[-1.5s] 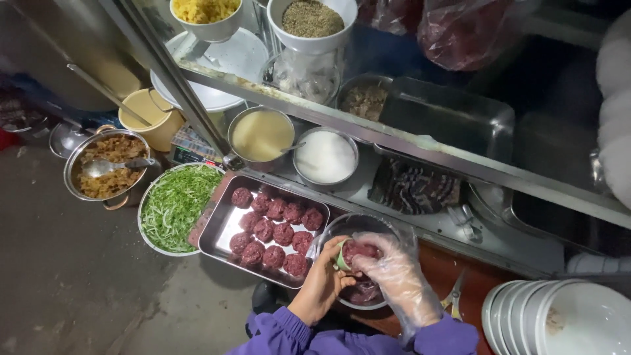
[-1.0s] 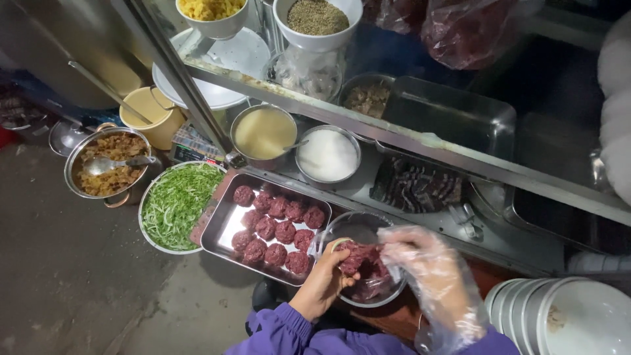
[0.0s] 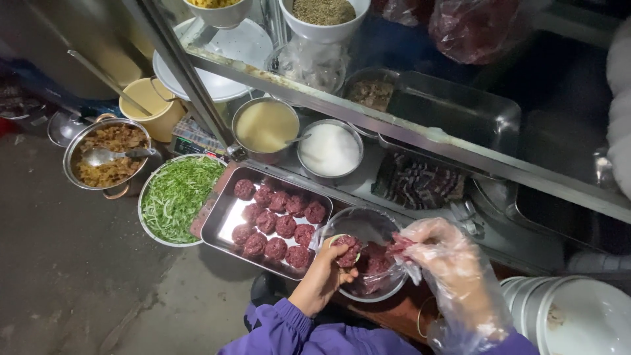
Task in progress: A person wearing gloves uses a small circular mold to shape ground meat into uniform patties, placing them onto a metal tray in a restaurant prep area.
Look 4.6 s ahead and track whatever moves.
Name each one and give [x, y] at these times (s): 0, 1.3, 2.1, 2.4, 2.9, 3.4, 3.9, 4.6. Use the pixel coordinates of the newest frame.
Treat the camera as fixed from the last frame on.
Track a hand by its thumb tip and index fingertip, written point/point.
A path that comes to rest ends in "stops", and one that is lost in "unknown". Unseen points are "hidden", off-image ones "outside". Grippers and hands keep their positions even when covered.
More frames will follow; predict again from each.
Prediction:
small green circular mold: [344, 250] [347, 252] [350, 254] [349, 254] [349, 251] [354, 258] [353, 260] [347, 258]
ground meat patty: [345, 250] [349, 251] [351, 252] [350, 251] [349, 251] [358, 257] [354, 260] [348, 257]
left hand: [346, 246]/[348, 238] [353, 254]/[351, 239] [357, 248]/[359, 240] [358, 252]/[358, 241] [339, 242]/[356, 236] [352, 248]/[360, 239] [352, 255]/[359, 245] [350, 265]/[354, 243]
right hand: [402, 250]/[405, 244] [413, 253]/[417, 251] [364, 256]/[357, 244] [370, 254]/[373, 257] [375, 251]/[371, 240] [356, 261]/[351, 241] [367, 255]/[369, 250] [402, 251]/[394, 247]

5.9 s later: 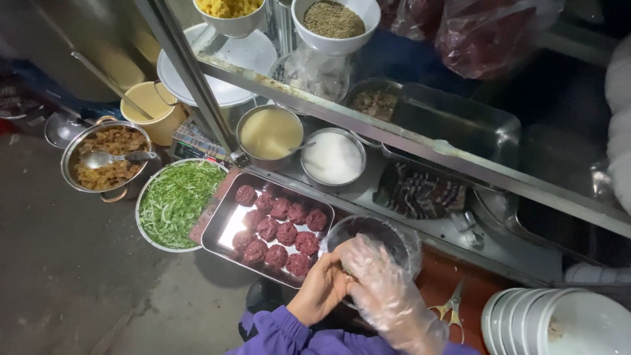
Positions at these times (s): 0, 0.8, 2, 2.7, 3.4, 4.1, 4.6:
small green circular mold: hidden [337, 258] [271, 243] [310, 260] [237, 208] [236, 207] [193, 201]
ground meat patty: hidden [339, 257] [273, 244] [310, 258] hidden hidden [238, 214]
left hand: [346, 253]/[365, 240] [318, 253]/[338, 243] [253, 230]/[282, 223] [320, 256]/[322, 247] [237, 219]/[238, 195] [229, 219]/[234, 195] [192, 200]/[181, 184]
right hand: [358, 283]/[351, 250] [377, 282]/[364, 245] [273, 256]/[263, 230] [392, 262]/[384, 242] [374, 277]/[372, 252] [376, 274]/[373, 251] [385, 256]/[383, 237]

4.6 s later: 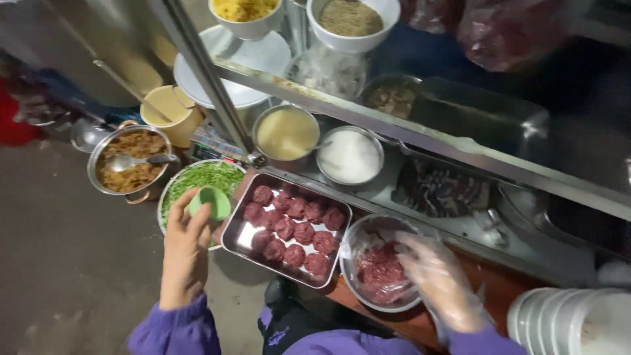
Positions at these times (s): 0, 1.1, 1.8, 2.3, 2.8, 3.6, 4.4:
small green circular mold: [210, 205] [365, 297] [378, 262] [375, 266] [375, 269] [366, 260] [373, 268]
left hand: [209, 204]/[198, 189] [363, 290]/[366, 281] [361, 238]/[384, 240] [377, 263]/[380, 246] [373, 272]/[376, 246] [361, 261]/[360, 233] [370, 259]/[378, 248]
right hand: [402, 257]/[399, 237] [395, 265]/[379, 251] [382, 267]/[368, 239] [381, 295]/[381, 232] [382, 273]/[371, 257] [376, 273]/[376, 250] [376, 273]/[368, 261]

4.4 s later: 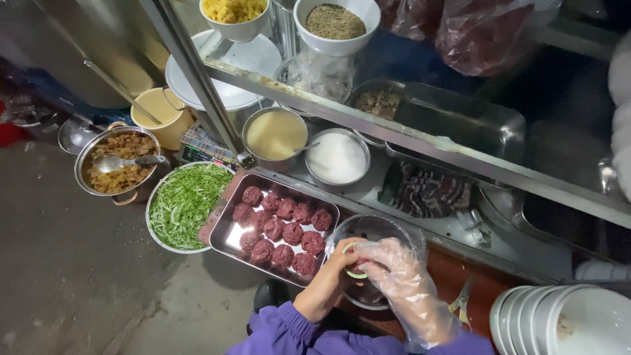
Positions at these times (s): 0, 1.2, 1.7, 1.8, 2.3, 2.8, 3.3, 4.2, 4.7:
small green circular mold: [359, 261] [359, 259] [339, 247] [318, 243] [311, 249] [334, 258] [308, 261] [351, 265] [343, 261]
ground meat patty: [361, 260] [359, 257] [339, 247] [318, 243] [311, 249] [332, 257] [308, 260] [351, 266] [343, 261]
left hand: [357, 253]/[365, 242] [348, 251]/[363, 236] [336, 239]/[346, 233] [321, 237]/[328, 228] [294, 240]/[315, 231] [338, 271]/[341, 242] [307, 276]/[314, 242] [345, 279]/[360, 248] [331, 266]/[348, 241]
right hand: [362, 265]/[354, 254] [368, 254]/[365, 230] [394, 233]/[382, 220] [401, 231]/[392, 217] [387, 242]/[389, 238] [346, 253]/[342, 252] [345, 248]/[350, 244] [358, 253]/[351, 250] [368, 261]/[349, 233]

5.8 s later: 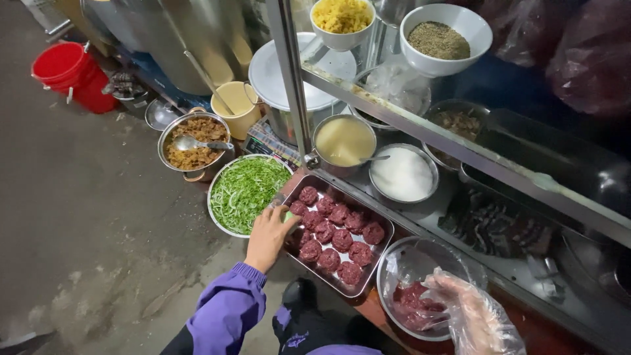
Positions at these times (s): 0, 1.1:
small green circular mold: [288, 217] [422, 280]
left hand: [280, 229]/[295, 215] [423, 284]/[419, 259]
right hand: [466, 294]/[440, 278] [512, 302]/[499, 286]

